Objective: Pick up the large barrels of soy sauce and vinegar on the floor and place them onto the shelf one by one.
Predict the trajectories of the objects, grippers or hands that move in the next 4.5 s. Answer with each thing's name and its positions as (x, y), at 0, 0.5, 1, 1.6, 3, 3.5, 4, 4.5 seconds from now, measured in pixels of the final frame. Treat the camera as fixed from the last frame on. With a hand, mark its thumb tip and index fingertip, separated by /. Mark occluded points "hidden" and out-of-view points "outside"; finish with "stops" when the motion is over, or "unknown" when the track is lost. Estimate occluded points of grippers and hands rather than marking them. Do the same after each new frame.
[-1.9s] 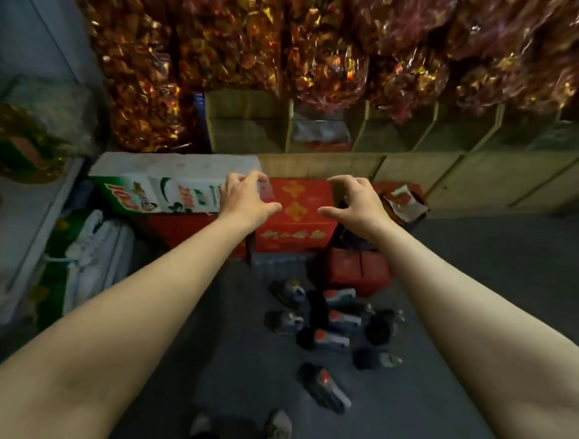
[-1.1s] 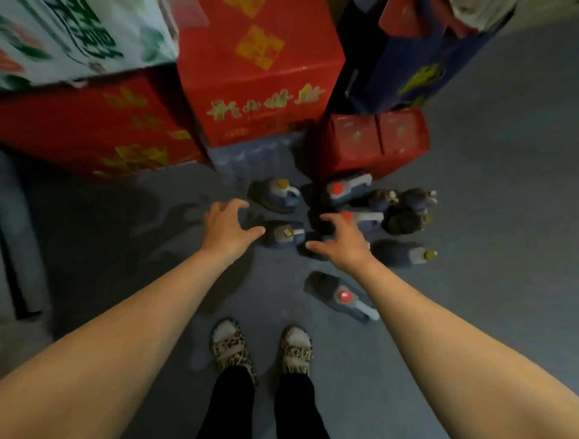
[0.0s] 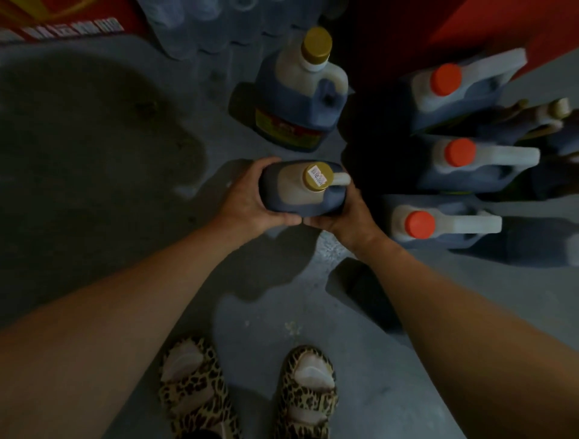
gold-capped soy sauce jug: (302, 188) (218, 279) hidden hidden hidden hidden hidden hidden
left hand: (297, 222)/(278, 163) (205, 263)/(171, 233) unknown
right hand: (307, 225)/(334, 174) (230, 311)/(246, 274) unknown

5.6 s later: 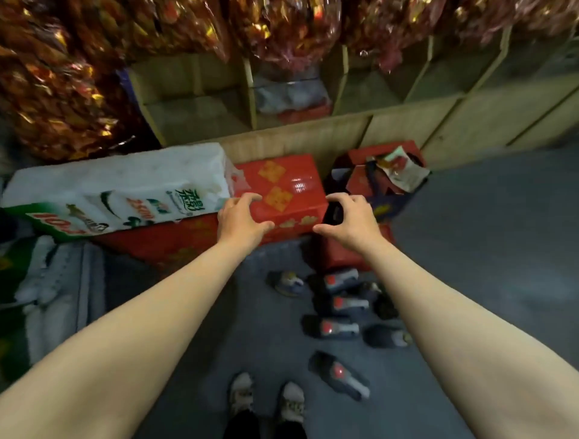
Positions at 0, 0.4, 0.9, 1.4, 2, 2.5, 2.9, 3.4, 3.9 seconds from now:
gold-capped soy sauce jug: (289, 282) (289, 282) (289, 282) (289, 283) (275, 299) (237, 310) (153, 316) outside hidden
left hand: (275, 222)/(261, 200) (280, 263)/(272, 248) (283, 292)/(276, 279) (286, 293)/(283, 268) (275, 309)/(267, 293) (243, 316)/(229, 307) (163, 312)/(148, 307) outside unknown
right hand: (313, 226)/(328, 200) (302, 277)/(316, 262) (295, 302)/(309, 296) (294, 297)/(306, 284) (286, 314)/(289, 301) (253, 320)/(255, 309) (185, 313)/(185, 307) outside unknown

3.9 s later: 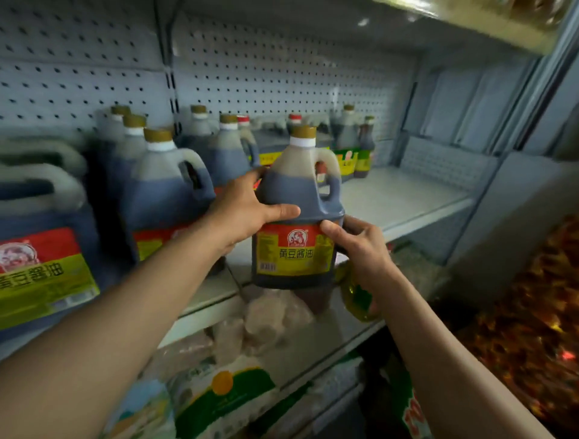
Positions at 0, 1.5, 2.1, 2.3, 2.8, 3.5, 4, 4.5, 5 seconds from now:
gold-capped soy sauce jug: (299, 215) (261, 193) (256, 196) stops
left hand: (306, 210)/(281, 178) (265, 189)/(228, 153) (382, 349)/(372, 279) outside/(474, 388) unknown
right hand: (323, 227)/(319, 221) (302, 203)/(313, 186) (467, 395)/(506, 332) outside unknown

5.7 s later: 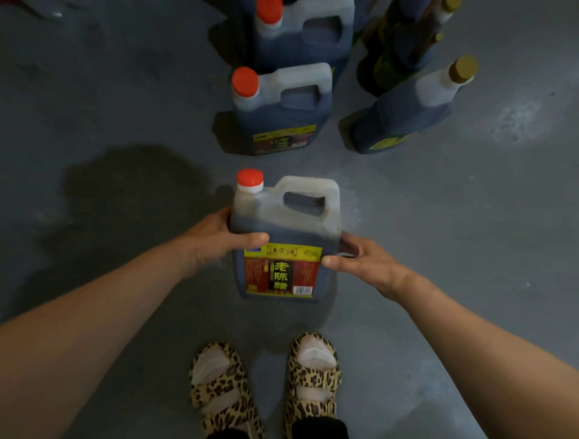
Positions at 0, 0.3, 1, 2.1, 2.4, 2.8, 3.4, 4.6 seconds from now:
red-capped vinegar jug: (285, 240) (239, 279) hidden hidden hidden hidden hidden hidden
left hand: (271, 248)/(264, 213) (190, 249)/(203, 236) unknown
right hand: (319, 261)/(318, 236) (291, 269)/(295, 255) unknown

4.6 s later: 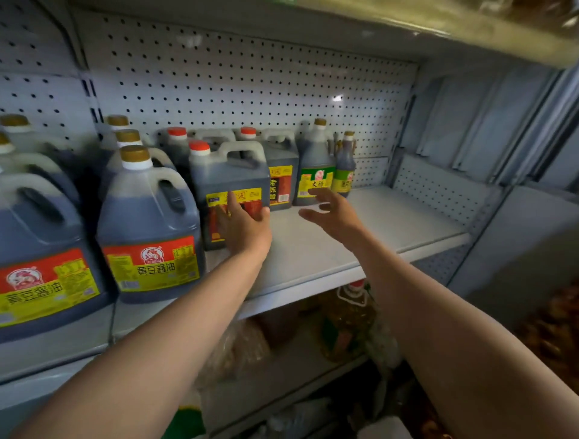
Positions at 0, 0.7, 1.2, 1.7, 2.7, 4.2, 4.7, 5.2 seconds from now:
left hand: (262, 206)/(227, 192) outside/(266, 369) unknown
right hand: (300, 212)/(309, 195) outside unknown

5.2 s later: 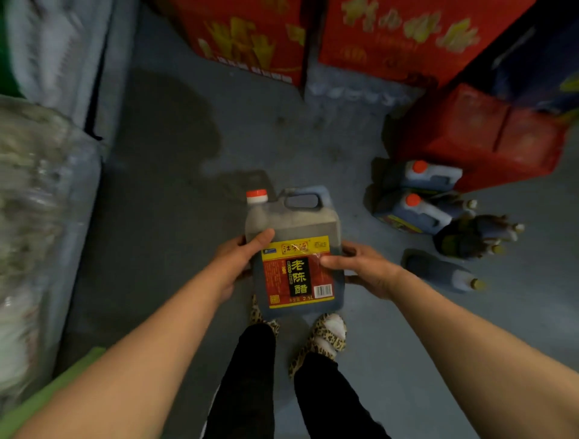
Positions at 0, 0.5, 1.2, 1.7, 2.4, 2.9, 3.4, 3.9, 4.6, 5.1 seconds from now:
red-capped vinegar jug: (296, 253) outside hidden hidden hidden hidden hidden hidden hidden hidden

